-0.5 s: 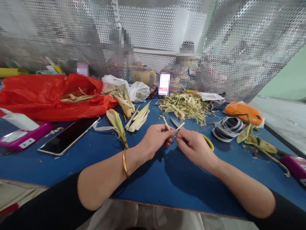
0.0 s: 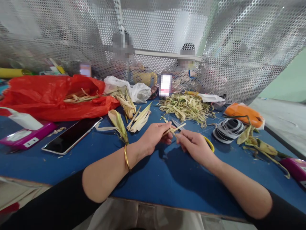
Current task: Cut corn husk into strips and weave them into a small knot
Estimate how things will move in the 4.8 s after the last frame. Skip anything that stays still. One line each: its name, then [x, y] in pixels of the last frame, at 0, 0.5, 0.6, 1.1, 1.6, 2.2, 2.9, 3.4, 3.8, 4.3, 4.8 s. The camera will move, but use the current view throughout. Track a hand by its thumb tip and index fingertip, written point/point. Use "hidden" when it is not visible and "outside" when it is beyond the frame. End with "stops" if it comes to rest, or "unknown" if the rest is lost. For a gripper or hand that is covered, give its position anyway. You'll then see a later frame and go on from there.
small cross of corn husk strips: [174, 130] [179, 139] [180, 140] [181, 149] [183, 147] [176, 132] [173, 133] [179, 139] [179, 141] [181, 153] [182, 154]
left hand: [175, 124]/[175, 132] [184, 138]/[180, 145] [185, 141]/[181, 147] [186, 144]/[184, 150] [186, 147]/[177, 156] [180, 133]/[180, 138] [181, 134]/[179, 137] [186, 140]/[183, 145] [185, 143]/[180, 148] [183, 146]/[176, 154] [187, 150]/[183, 158]
right hand: [176, 135]/[181, 145] [182, 128]/[186, 137] [182, 128]/[187, 137] [178, 135]/[178, 140] [182, 131]/[186, 140] [174, 149]/[167, 146] [177, 140]/[175, 139] [183, 128]/[182, 136] [183, 127]/[183, 135] [177, 137]/[175, 133] [181, 135]/[184, 141]

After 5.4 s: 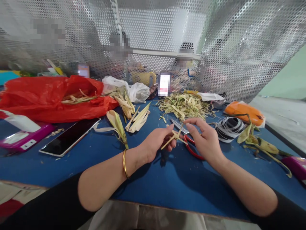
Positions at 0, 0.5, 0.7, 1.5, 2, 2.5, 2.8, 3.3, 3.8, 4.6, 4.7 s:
small cross of corn husk strips: [175, 135] [173, 129] [175, 130] [174, 133] [171, 134] [166, 129] [165, 135] [161, 132] stops
wide corn husk leaf: [268, 147] [268, 147] [268, 147] [268, 147] [268, 147] [268, 147] [268, 147] [268, 147] [271, 147] [269, 115] [225, 125]
left hand: [179, 124]/[182, 140] [180, 129]/[176, 137] [182, 132]/[176, 139] [181, 134]/[176, 137] [173, 121]/[176, 129] [173, 124]/[172, 125] [171, 131]/[170, 130] [172, 127]/[169, 119] [174, 132]/[172, 128] [183, 132]/[183, 135] [182, 127]/[185, 131]
right hand: [188, 124]/[184, 125] [176, 135]/[184, 145] [178, 137]/[186, 148] [180, 141]/[187, 152] [180, 132]/[185, 144] [178, 135]/[179, 142] [187, 130]/[187, 136] [276, 129]/[268, 129] [268, 143]/[274, 148] [275, 113]/[269, 118] [230, 122]/[226, 127]

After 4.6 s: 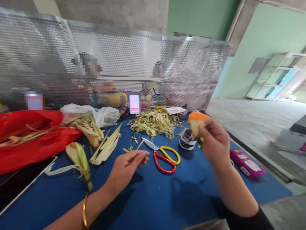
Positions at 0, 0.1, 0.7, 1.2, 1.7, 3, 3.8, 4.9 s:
wide corn husk leaf: [196, 129] [170, 143] [153, 168] [152, 152] [156, 153] [143, 163] [145, 162] hidden
left hand: [145, 153]/[149, 154] [143, 149]/[150, 150] [152, 164]/[148, 172] [147, 155]/[144, 162] [153, 167]/[148, 171] [146, 155]/[143, 158] [147, 156]/[146, 160] [134, 148]/[132, 152]
right hand: [200, 127]/[200, 129] [174, 139]/[175, 142] [151, 165]/[154, 166] [151, 150]/[151, 150] [156, 145]/[156, 147] [143, 158]/[148, 161] [144, 158]/[149, 162] unknown

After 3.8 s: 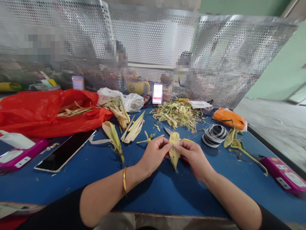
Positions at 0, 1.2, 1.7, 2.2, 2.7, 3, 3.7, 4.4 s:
wide corn husk leaf: [174, 149] hidden hidden [302, 183] [173, 136] [163, 131] [171, 120] [154, 126]
left hand: [174, 144]/[172, 148] [162, 135]/[159, 138] [159, 115]/[157, 117] [174, 106]/[172, 103] [174, 130]/[169, 134] [160, 132]/[156, 137] [160, 116]/[158, 130] [159, 124]/[157, 130]

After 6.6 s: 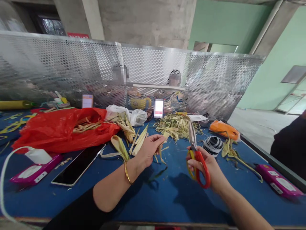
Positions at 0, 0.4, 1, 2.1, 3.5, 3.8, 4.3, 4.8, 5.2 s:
wide corn husk leaf: [163, 141] [165, 145] [180, 158] [161, 146] [171, 162] [171, 162] [172, 162] [172, 156] [174, 151]
red and yellow handled scissors: [195, 155] [179, 155] [191, 155] [190, 155] [193, 146] stops
left hand: [168, 138]/[166, 142] [166, 140]/[164, 141] [178, 160]/[178, 161] [169, 142]/[166, 144] [176, 153]/[173, 155] [174, 154]/[171, 158] [176, 153]/[171, 155] [176, 156]/[170, 160] [175, 157]/[170, 160]
right hand: [187, 161]/[188, 150] [170, 158]/[174, 150] [181, 157]/[181, 150] [180, 152]/[185, 159] [170, 148]/[171, 152] [170, 147]/[170, 148] [172, 146]/[171, 148] [175, 145]/[173, 148] [177, 141]/[176, 144]

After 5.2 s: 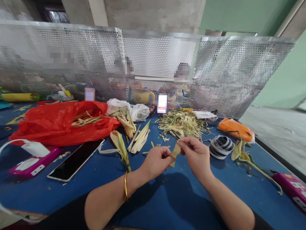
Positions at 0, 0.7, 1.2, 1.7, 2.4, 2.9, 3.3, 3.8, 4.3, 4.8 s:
wide corn husk leaf: [175, 153] [169, 136] [169, 138] [167, 139] [170, 146] [172, 146] [171, 145] [164, 138] [168, 140] [170, 144]
left hand: [177, 159]/[171, 162] [173, 146]/[170, 148] [173, 145]/[169, 145] [173, 147]/[168, 149] [172, 146]/[170, 149] [175, 147]/[170, 151] [175, 148]/[170, 151] [172, 147]/[169, 147] [174, 147]/[169, 151] [174, 146]/[171, 153]
right hand: [180, 141]/[179, 144] [171, 153]/[165, 154] [170, 150]/[169, 154] [170, 152]/[167, 156] [170, 151]/[172, 154] [172, 150]/[177, 150] [172, 150]/[176, 150] [171, 150]/[169, 151] [172, 149]/[171, 153] [173, 148]/[173, 151]

